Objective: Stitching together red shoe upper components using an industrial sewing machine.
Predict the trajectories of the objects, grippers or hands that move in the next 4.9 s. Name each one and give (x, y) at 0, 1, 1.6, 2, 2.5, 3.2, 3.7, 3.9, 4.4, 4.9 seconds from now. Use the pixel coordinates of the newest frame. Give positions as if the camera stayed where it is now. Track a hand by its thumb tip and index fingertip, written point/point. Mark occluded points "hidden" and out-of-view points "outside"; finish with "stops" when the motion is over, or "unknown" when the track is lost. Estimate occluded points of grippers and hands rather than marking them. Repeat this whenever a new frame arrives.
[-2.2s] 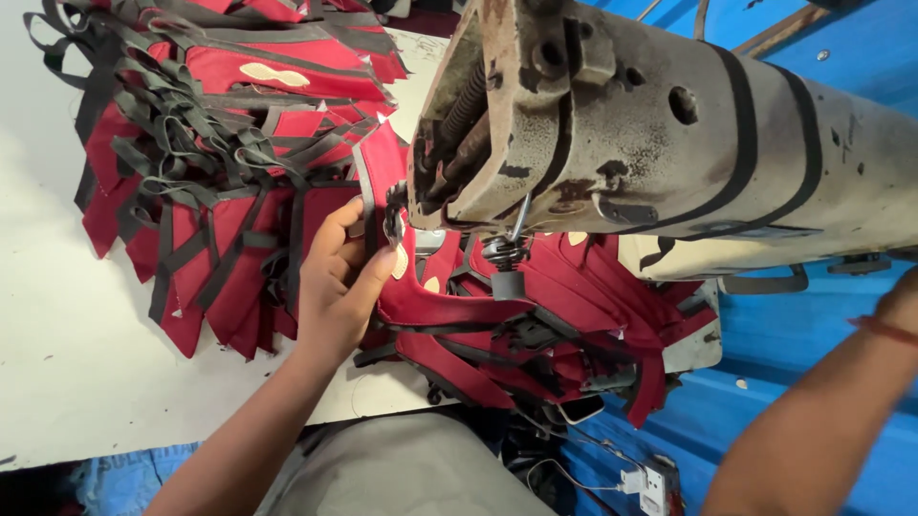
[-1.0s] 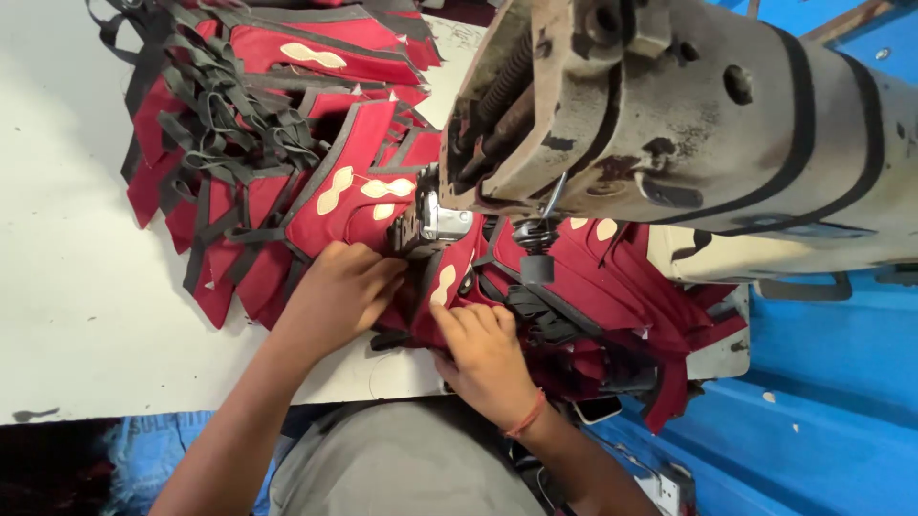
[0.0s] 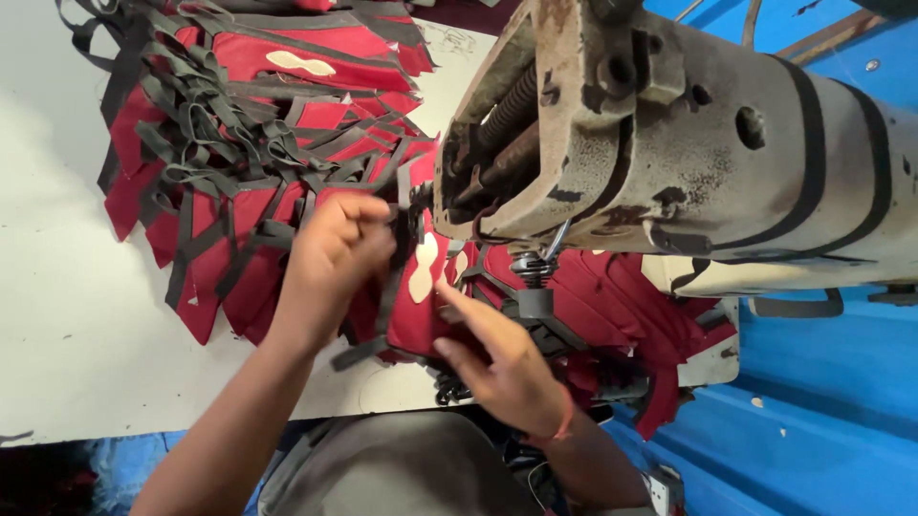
red shoe upper with cream patches: (416, 301) (389, 294) (430, 271) (406, 265) (422, 238) (392, 209) (406, 247) stops
left hand: (378, 230)/(379, 206) (384, 259)/(399, 239) (407, 245)/(399, 228) (401, 229)/(410, 211) (391, 228)/(373, 199) (306, 174)/(344, 168) (392, 253)/(403, 229) (401, 252)/(412, 230) (400, 249)/(408, 227) (387, 258)/(403, 236)
right hand: (441, 344)/(441, 284) (407, 348)/(416, 277) (476, 298)/(447, 263) (445, 305)/(428, 256) (446, 296)/(447, 260) (452, 270)/(465, 240) (582, 339)/(607, 315) outside outside (476, 349)/(501, 315)

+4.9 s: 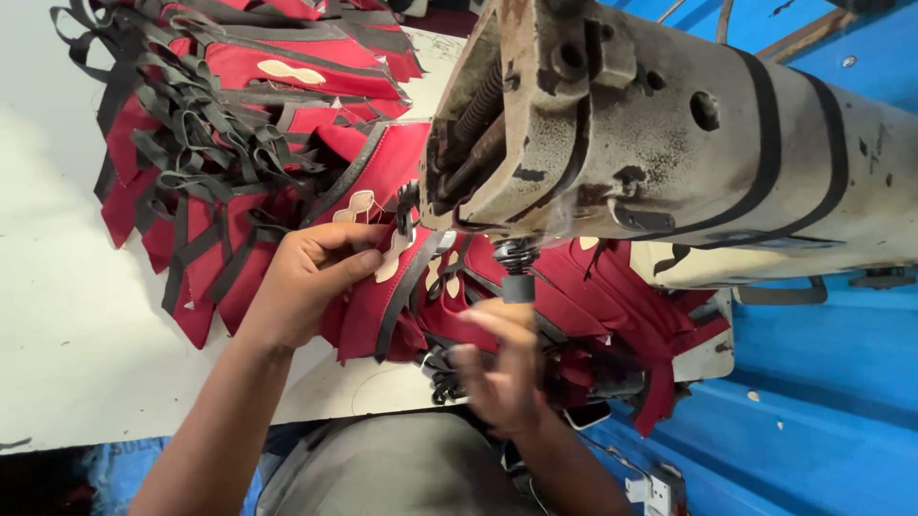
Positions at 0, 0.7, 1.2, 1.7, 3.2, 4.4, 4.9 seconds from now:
red shoe upper with cream patches: (394, 247) (414, 227) (400, 242) (404, 223) (387, 296) (417, 277) (342, 253)
left hand: (375, 259)/(391, 238) (406, 261)/(394, 237) (389, 229)/(398, 204) (388, 236)/(377, 216) (392, 260)/(401, 208) (409, 248)/(378, 169) (335, 224)/(339, 173)
right hand: (464, 347)/(488, 313) (466, 300)/(456, 265) (394, 312)/(414, 267) (456, 275)/(441, 240) (387, 357)/(388, 294) unknown

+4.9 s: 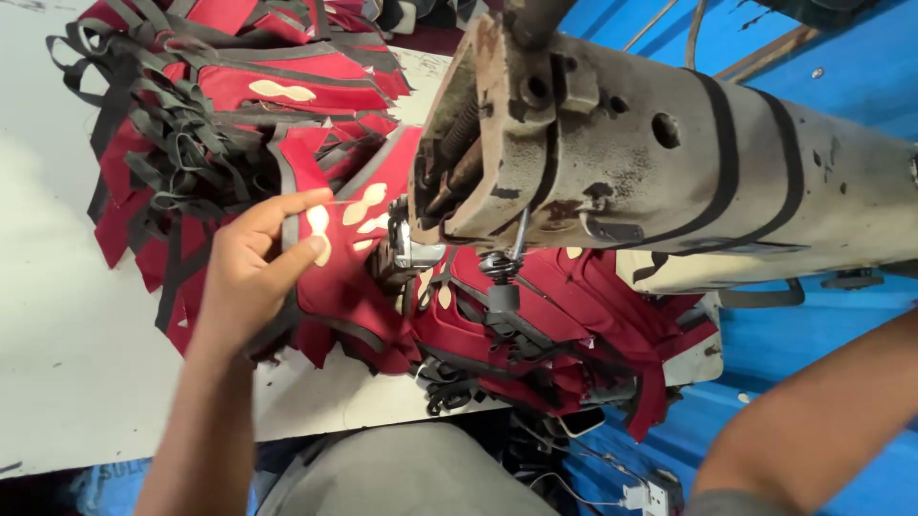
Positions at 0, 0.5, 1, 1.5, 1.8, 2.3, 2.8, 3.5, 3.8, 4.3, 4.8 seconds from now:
red shoe upper with cream patches: (427, 315) (427, 315) (449, 307) (412, 356) (405, 304) (373, 309) (366, 301) (412, 284) (386, 286) (398, 257) (387, 240)
left hand: (319, 243)/(323, 194) (329, 255)/(321, 216) (429, 335)/(423, 292) (359, 312)/(374, 291) (378, 227)/(375, 233) (371, 289)/(377, 263) (362, 273)/(377, 253) (396, 271)/(385, 255) (381, 254)/(388, 226) (379, 248)/(365, 231) (383, 256)/(354, 230)

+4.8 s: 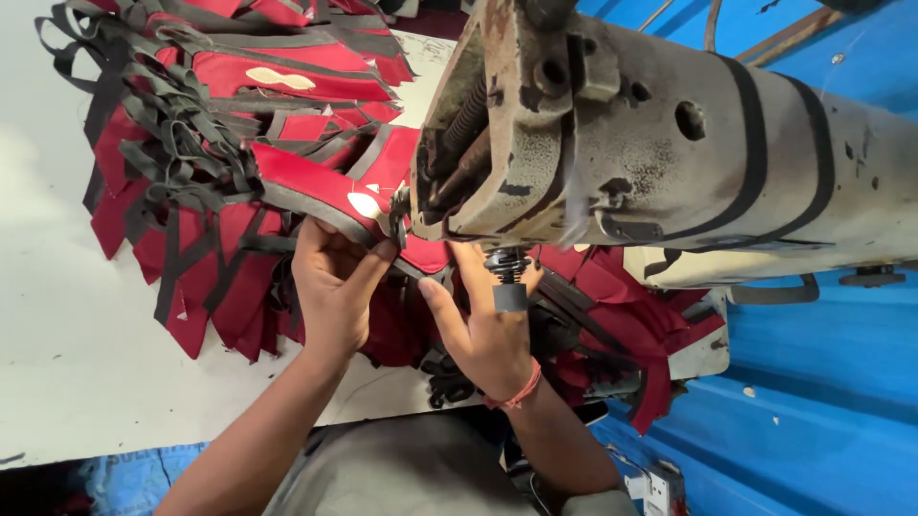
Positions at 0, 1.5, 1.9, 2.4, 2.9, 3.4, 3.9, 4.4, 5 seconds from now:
red shoe upper with cream patches: (394, 229) (394, 251) (394, 245) (402, 230) (392, 238) (390, 230) (387, 225) (402, 226) (374, 247)
left hand: (389, 246)/(360, 218) (369, 265)/(381, 246) (374, 270)/(379, 251) (394, 258)/(387, 231) (377, 235)/(382, 213) (373, 239)/(358, 229) (373, 233)/(357, 228) (373, 223)/(374, 217) (298, 177)/(387, 186)
right hand: (431, 286)/(456, 244) (407, 368)/(428, 315) (392, 348)/(408, 299) (430, 318)/(429, 272) (398, 318)/(410, 265) (447, 274)/(431, 247) (451, 259)/(435, 242) (437, 289)/(430, 250) (447, 249)/(437, 224)

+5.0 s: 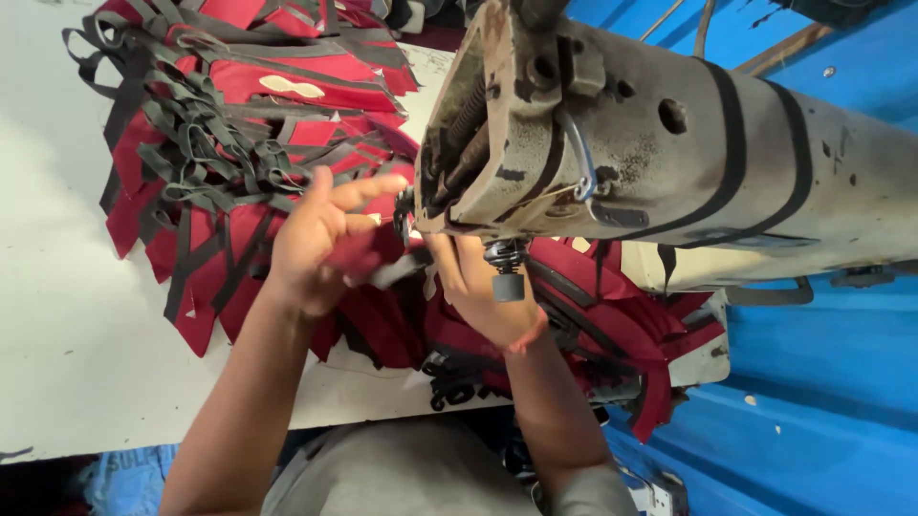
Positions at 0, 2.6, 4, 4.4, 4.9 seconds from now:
red shoe upper with cream patches: (380, 241) (337, 238) (337, 238) hidden hidden
red shoe upper with cream patches: (432, 294) (432, 294) (407, 296) (380, 303) (372, 294)
left hand: (308, 172)/(394, 184) (336, 248)/(333, 210) (383, 226)/(386, 235) (380, 277)/(387, 248) (377, 264)/(389, 241)
right hand: (450, 244)/(441, 219) (835, 300)/outside (441, 334)/(432, 303) (404, 360)/(400, 310) (401, 351)/(396, 299)

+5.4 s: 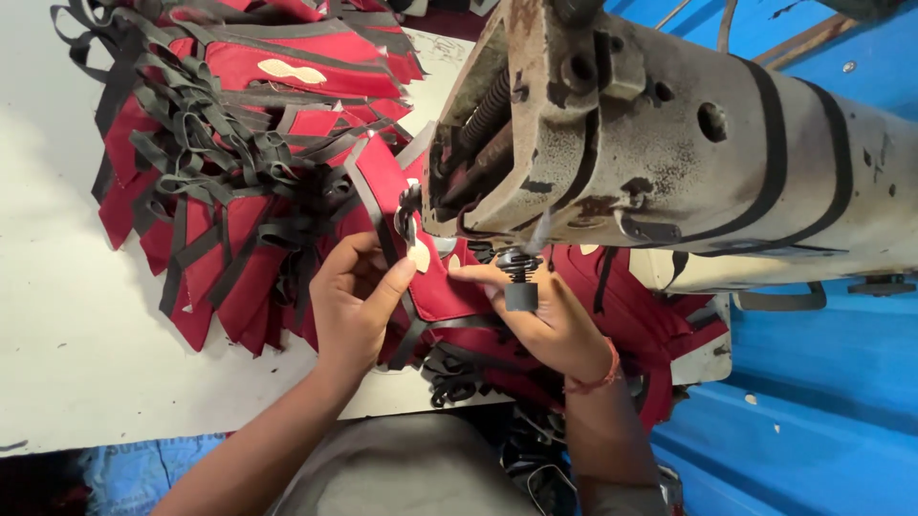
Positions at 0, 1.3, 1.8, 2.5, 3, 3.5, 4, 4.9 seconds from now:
red shoe upper with cream patches: (427, 280) (414, 243) (405, 234) (397, 264) stops
left hand: (408, 265)/(400, 245) (395, 243)/(359, 209) (388, 242)/(358, 195) (239, 203)/(355, 259) (399, 254)/(404, 234) (388, 253)/(398, 230) (379, 263)/(390, 239) (387, 233)/(396, 208)
right hand: (490, 299)/(455, 275) (430, 292)/(448, 246) (432, 275)/(446, 238) (503, 288)/(520, 274) outside outside (394, 359)/(419, 302) (390, 324)/(412, 272)

